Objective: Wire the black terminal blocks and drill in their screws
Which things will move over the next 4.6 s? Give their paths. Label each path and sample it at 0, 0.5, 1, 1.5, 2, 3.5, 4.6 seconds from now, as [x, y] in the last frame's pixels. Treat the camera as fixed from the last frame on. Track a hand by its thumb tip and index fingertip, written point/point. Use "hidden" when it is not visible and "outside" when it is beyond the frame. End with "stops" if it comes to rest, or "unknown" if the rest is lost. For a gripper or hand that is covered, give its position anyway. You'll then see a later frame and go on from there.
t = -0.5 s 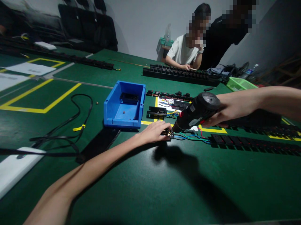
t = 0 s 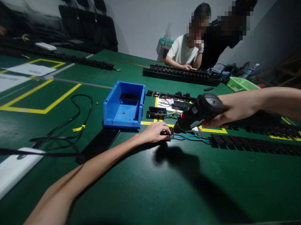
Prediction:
black cordless drill: [199, 112] [201, 112] [202, 112] [203, 112] [222, 130] [157, 177] [160, 173]
left hand: [170, 137]/[170, 134] [169, 137]/[169, 134] [169, 137]/[170, 134] [169, 137]/[169, 134] [170, 138]/[170, 135] [173, 139]/[172, 127] [174, 137]/[171, 128]
right hand: [208, 129]/[201, 125] [210, 129]/[205, 125] [211, 128]/[207, 126] [212, 129]/[209, 127] [231, 151]/[207, 135] [171, 184]/[157, 164] [188, 128]/[184, 121]

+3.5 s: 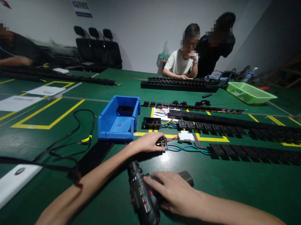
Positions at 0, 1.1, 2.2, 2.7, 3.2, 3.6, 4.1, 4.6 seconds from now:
black cordless drill: [147, 195] [150, 190] stops
right hand: [160, 205]/[145, 179] [179, 139]/[176, 131] [184, 142]/[183, 133] [184, 141]/[183, 130] [185, 138]/[181, 127] [191, 137]/[189, 127] [199, 144]/[197, 135] [192, 140]/[191, 134]

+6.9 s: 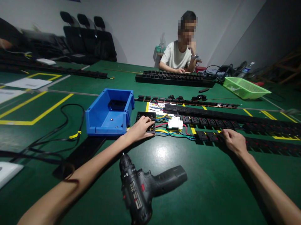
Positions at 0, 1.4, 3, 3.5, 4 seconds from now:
black terminal block: [150, 128] [149, 122] [145, 122] stops
white circuit breaker: [175, 123] [174, 117] stops
black socket module strip with red wiring: [247, 143] [244, 131] [247, 129] [244, 129] [244, 129]
long black socket strip with colored leads: [229, 117] [229, 117] [234, 108] [240, 108] [232, 125]
left hand: [155, 134]/[156, 123] [154, 127]/[155, 118] [172, 100]/[175, 91] [187, 103]/[192, 88] [177, 132]/[180, 122]
right hand: [224, 131]/[222, 134] [217, 124]/[214, 120] [224, 123]/[219, 124] [273, 120]/[254, 115] [261, 122]/[253, 116]

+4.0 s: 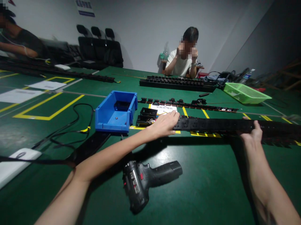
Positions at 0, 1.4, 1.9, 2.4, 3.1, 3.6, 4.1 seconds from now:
long black socket strip with colored leads: [228, 126] [224, 149] [221, 148] [225, 153] [223, 153] [217, 148] [218, 145]
left hand: [174, 129]/[177, 121] [161, 150]/[163, 136] [161, 147]/[162, 133] [165, 153]/[164, 141] [157, 149]/[160, 141] [157, 151]/[160, 140] [153, 146]/[151, 141]
right hand: [257, 125]/[248, 119] [273, 149]/[271, 145] unknown

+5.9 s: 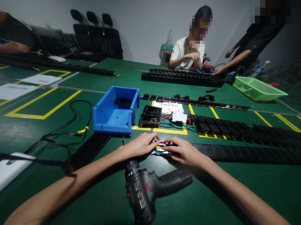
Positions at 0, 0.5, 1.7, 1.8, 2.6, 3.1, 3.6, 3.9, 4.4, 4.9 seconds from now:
left hand: [159, 142]/[159, 142] [160, 144]/[160, 142] [123, 116]/[124, 114] [123, 117]/[124, 116] [127, 120]/[126, 124] [128, 122]/[128, 125] [128, 123]/[127, 126] [128, 123]/[129, 127] [128, 123]/[130, 125] [128, 107]/[130, 102]

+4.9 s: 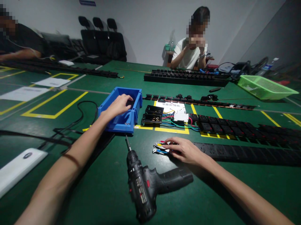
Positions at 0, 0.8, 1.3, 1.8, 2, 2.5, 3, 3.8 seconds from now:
black terminal block: [129, 103] [129, 102] [145, 124] [149, 143] [151, 145] stops
left hand: [131, 107]/[132, 102] [132, 106]/[132, 98] [150, 130]/[152, 113] [154, 149]/[157, 137] [157, 153]/[160, 139] [157, 154]/[157, 140] [148, 129]/[147, 126] [138, 123]/[129, 126]
right hand: [172, 153]/[162, 148] [172, 153]/[163, 148] [172, 150]/[166, 145] [183, 150]/[178, 147] [186, 149]/[181, 148] [173, 149]/[172, 144] stops

